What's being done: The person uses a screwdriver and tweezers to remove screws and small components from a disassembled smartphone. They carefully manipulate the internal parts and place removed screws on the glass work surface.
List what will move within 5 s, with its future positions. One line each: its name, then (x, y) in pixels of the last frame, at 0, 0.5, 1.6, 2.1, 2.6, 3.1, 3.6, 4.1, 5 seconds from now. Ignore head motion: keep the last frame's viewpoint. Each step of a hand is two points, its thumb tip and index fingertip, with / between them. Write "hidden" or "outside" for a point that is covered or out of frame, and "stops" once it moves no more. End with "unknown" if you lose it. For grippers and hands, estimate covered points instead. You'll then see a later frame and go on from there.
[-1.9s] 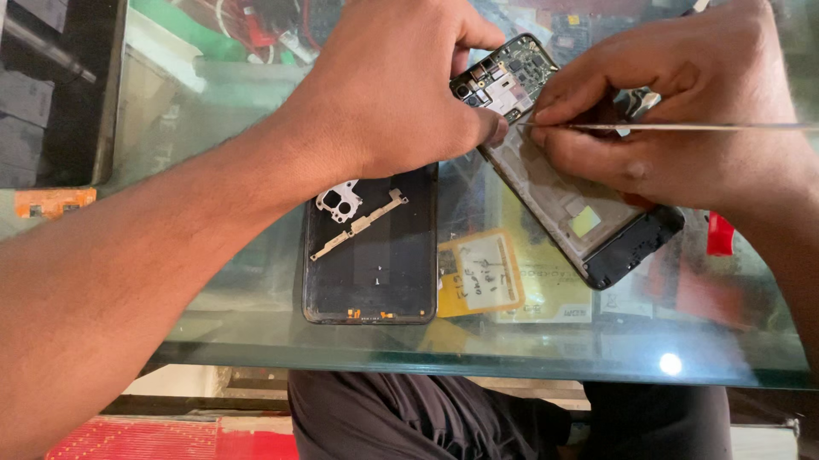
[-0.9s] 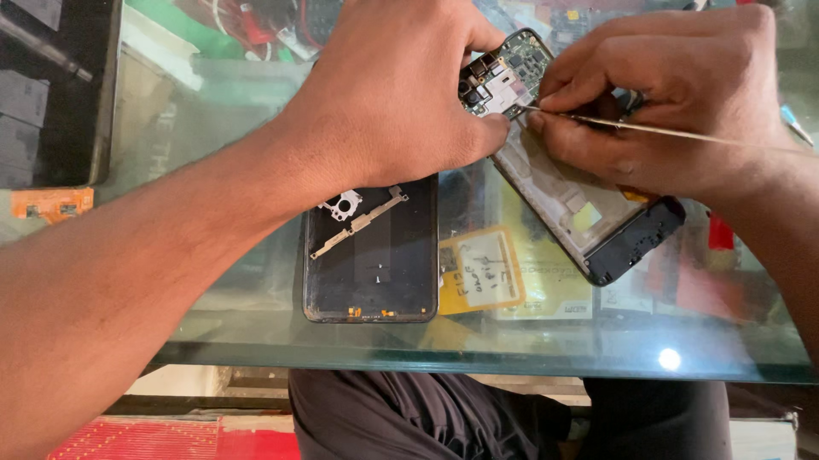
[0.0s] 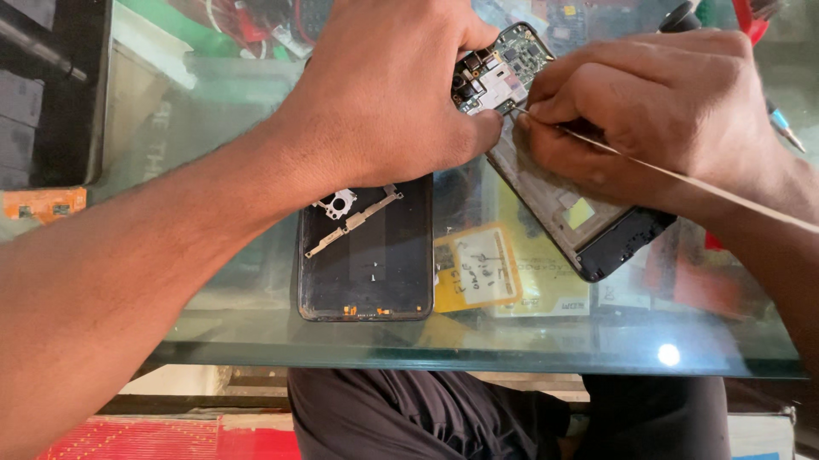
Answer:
opened smartphone chassis with orange flex cable: (558, 169) (545, 169) (562, 181) (561, 183) (558, 178) (560, 180) (547, 182) (526, 170) (549, 284)
metal tweezers: (672, 174) (630, 212) (677, 142) (676, 149) (671, 173) (710, 117) (742, 71) (677, 279) outside
left hand: (492, 125)/(479, 81) (497, 120)/(482, 38) (485, 134)/(477, 62) (486, 137)/(478, 78) (489, 134)/(488, 72) (480, 132)/(462, 93) (494, 109)/(478, 66) unknown
right hand: (528, 125)/(572, 118) (547, 112)/(587, 115) (545, 138)/(561, 122) (539, 136)/(572, 121) (544, 127)/(572, 118) (678, 58)/(696, 54) (601, 83)/(641, 35) (540, 194)/(641, 75) (550, 418)/(633, 437)

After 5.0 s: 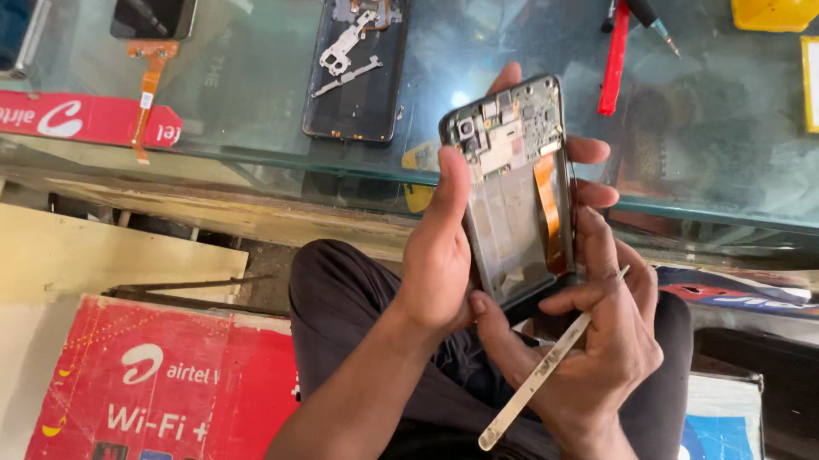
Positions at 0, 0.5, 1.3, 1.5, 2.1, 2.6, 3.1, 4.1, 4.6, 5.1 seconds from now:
opened smartphone chassis with orange flex cable: (509, 194) (504, 123) (518, 137) (520, 137) (527, 144) (533, 140) (530, 135) (479, 128) (486, 131) (505, 134)
metal tweezers: (553, 360) (646, 266) (560, 224) (563, 230) (581, 147) (685, 144) (664, 150) (548, 25) (548, 25) hidden
black and light-blue screwdriver: (644, 15) (644, 15) (644, 15) (644, 15) (644, 15) (644, 15) (644, 15) (642, 16) (715, 30) (666, 25)
left hand: (429, 162)/(520, 102) (434, 31)/(529, 2) (425, 69)/(542, 42) (427, 66)/(546, 38) (439, 57)/(544, 39) (467, 50)/(558, 25) (465, 34)/(558, 7) (404, 31)/outside (417, 34)/(503, 4) (436, 38)/(519, 11)
right hand: (496, 298)/(560, 311) (628, 193)/(635, 178) (538, 201)/(563, 210) (545, 217)/(569, 228) (606, 154)/(590, 151) (611, 123)/(596, 105) (583, 129)/(588, 106) (657, 53)/(681, 19) (645, 66)/(658, 49) (594, 50)/(614, 41)

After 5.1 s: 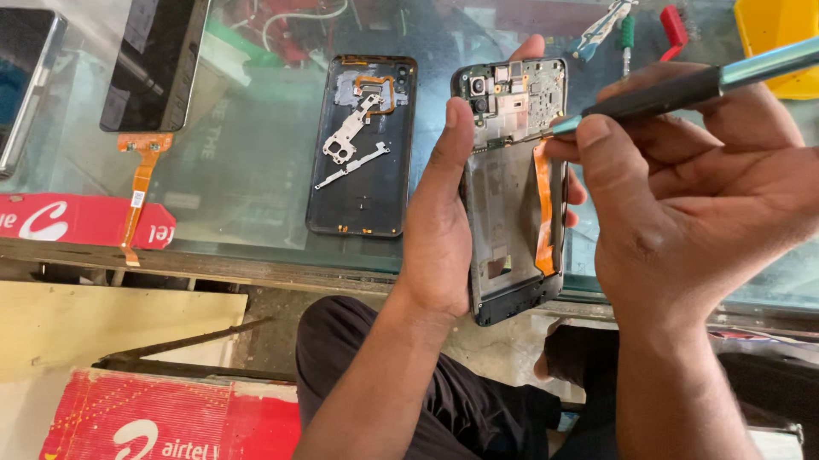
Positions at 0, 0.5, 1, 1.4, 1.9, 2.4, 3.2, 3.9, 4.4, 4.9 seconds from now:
opened smartphone chassis with orange flex cable: (512, 189) (511, 185) (525, 188) (533, 187) (539, 186) (534, 184) (527, 184) (524, 179) (512, 183) (522, 184)
black and light-blue screwdriver: (678, 92) (664, 88) (670, 107) (715, 87) (719, 82) (710, 90) (689, 112) (780, 77) hidden hidden
small green screwdriver: (627, 41) (627, 41) (627, 41) (627, 41) (627, 41) (627, 41) (627, 41) (627, 41) (627, 41) (693, 21)
red cleaning brush: (673, 38) (673, 38) (673, 38) (673, 38) (673, 38) (673, 38) (673, 38) (673, 38) (673, 38) (696, 118)
left hand: (442, 108)/(521, 76) (445, 100)/(521, 66) (468, 99)/(538, 48) (486, 93)/(546, 48) (499, 93)/(560, 48) (494, 91)/(554, 52) (485, 98)/(542, 52) (475, 96)/(537, 42) (465, 99)/(533, 47) (481, 99)/(571, 104)
right hand: (606, 117)/(626, 107) (616, 134)/(626, 127) (695, 97)/(705, 76) (706, 132)/(707, 101) (671, 115)/(689, 68) (645, 115)/(665, 74) (624, 146)/(642, 127) (732, 95)/(751, 78) (637, 62)/(659, 26) (718, 53)/(691, 30)

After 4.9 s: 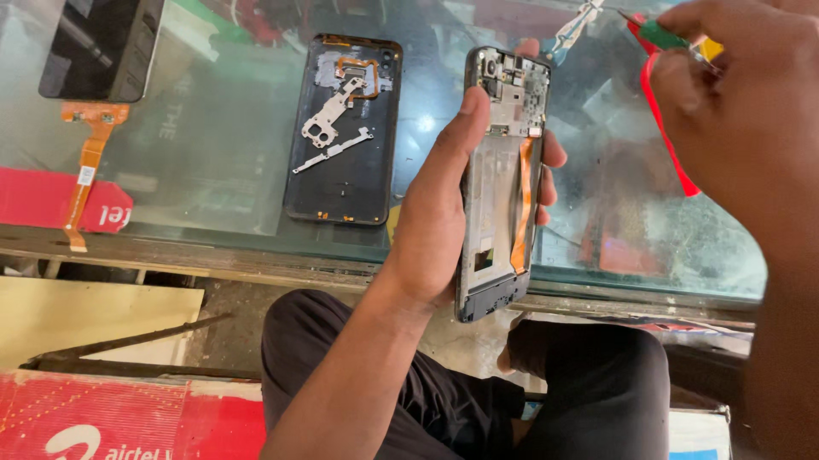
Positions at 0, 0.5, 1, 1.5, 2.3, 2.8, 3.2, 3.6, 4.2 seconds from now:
opened smartphone chassis with orange flex cable: (503, 183) (501, 190) (499, 190) (496, 190) (499, 188) (502, 187) (506, 187) (503, 186) (485, 179)
small green screwdriver: (672, 36) (611, 146) (604, 140) (595, 140) (555, 133) (580, 130) (580, 132) (571, 137) (641, 133)
red cleaning brush: (665, 128) (651, 39) stops
left hand: (468, 95)/(551, 106) (468, 100)/(537, 60) (465, 104)/(531, 63) (462, 99)/(526, 59) (448, 99)/(523, 59) (455, 96)/(531, 59) (456, 99)/(531, 61) (464, 95)/(535, 57) (419, 84)/(492, 48)
right hand: (681, 67)/(659, 44) (586, 154)/(580, 123) (563, 149)/(567, 118) (556, 142)/(558, 118) (558, 145)/(587, 156) (543, 147)/(580, 128) (560, 162)/(576, 111) (550, 156)/(555, 99) (646, 144)/(659, 132)

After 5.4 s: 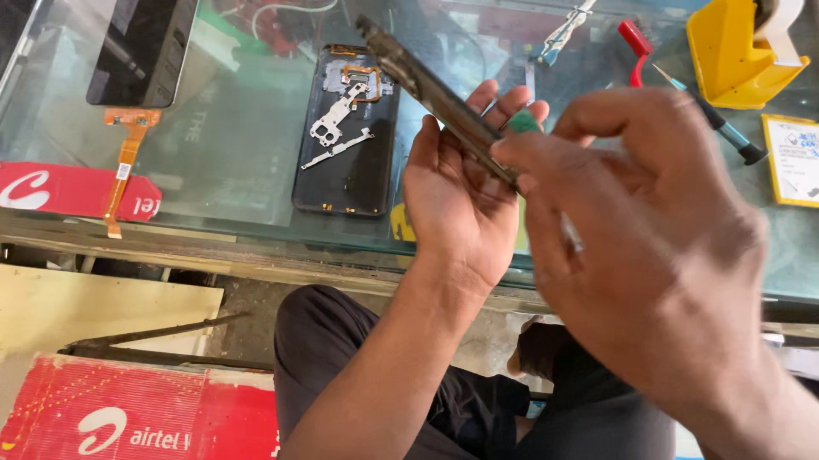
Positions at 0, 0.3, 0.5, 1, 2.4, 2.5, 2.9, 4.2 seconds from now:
opened smartphone chassis with orange flex cable: (442, 105) (589, 71) (519, 149) (488, 157) (492, 172) stops
small green screwdriver: (527, 130) (787, 103) (653, 189) (557, 212) outside (543, 25) (503, 41) (583, 11)
tiny dark screw: hidden (459, 193) hidden hidden (444, 67) (446, 72) hidden hidden
left hand: (430, 121)/(492, 98) (408, 142)/(469, 122) (315, 209)/(354, 276) (248, 212)/(277, 307) outside outside outside (451, 133)/(492, 114)
right hand: (548, 184)/(538, 153) (667, 140)/(724, 80) (599, 201)/(635, 160) (532, 222)/(545, 196) (541, 47)/(534, 38) (522, 71)/(519, 47) (473, 94)/(466, 58) (557, 48)/(558, 45)

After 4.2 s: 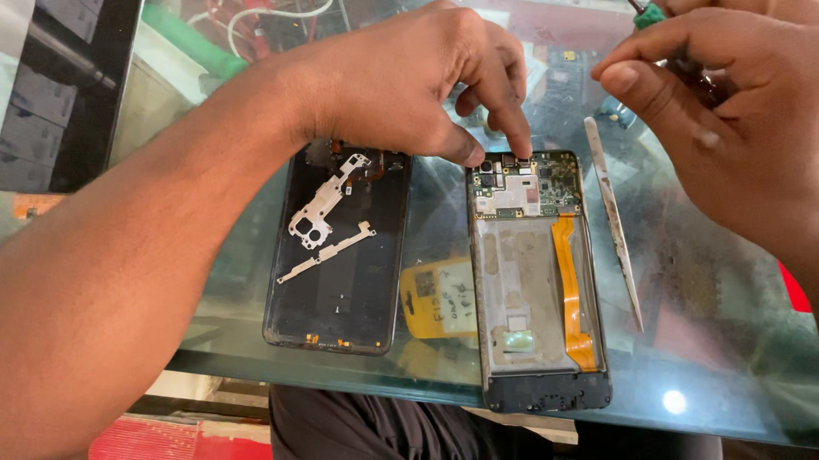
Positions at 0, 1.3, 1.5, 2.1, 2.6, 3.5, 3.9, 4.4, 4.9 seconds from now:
small green screwdriver: (659, 26) (660, 8) (644, 25) (642, 37) (632, 48) (560, 91) (557, 108) (557, 105) (675, 30)
left hand: (474, 177)/(527, 158) (511, 144)/(509, 127) (512, 144)/(506, 133) (501, 148)/(499, 135) (487, 167)/(500, 134) (472, 167)/(496, 128) (478, 165)/(505, 128) (482, 164)/(504, 127) (475, 167)/(500, 132)
right hand: (618, 74)/(617, 67) (603, 57)/(614, 42) (595, 79)/(604, 65) (581, 106)/(606, 91) (581, 124)/(597, 99) (541, 159)/(533, 137) (555, 172)/(532, 139) (546, 155)/(526, 133) (634, 62)/(617, 48)

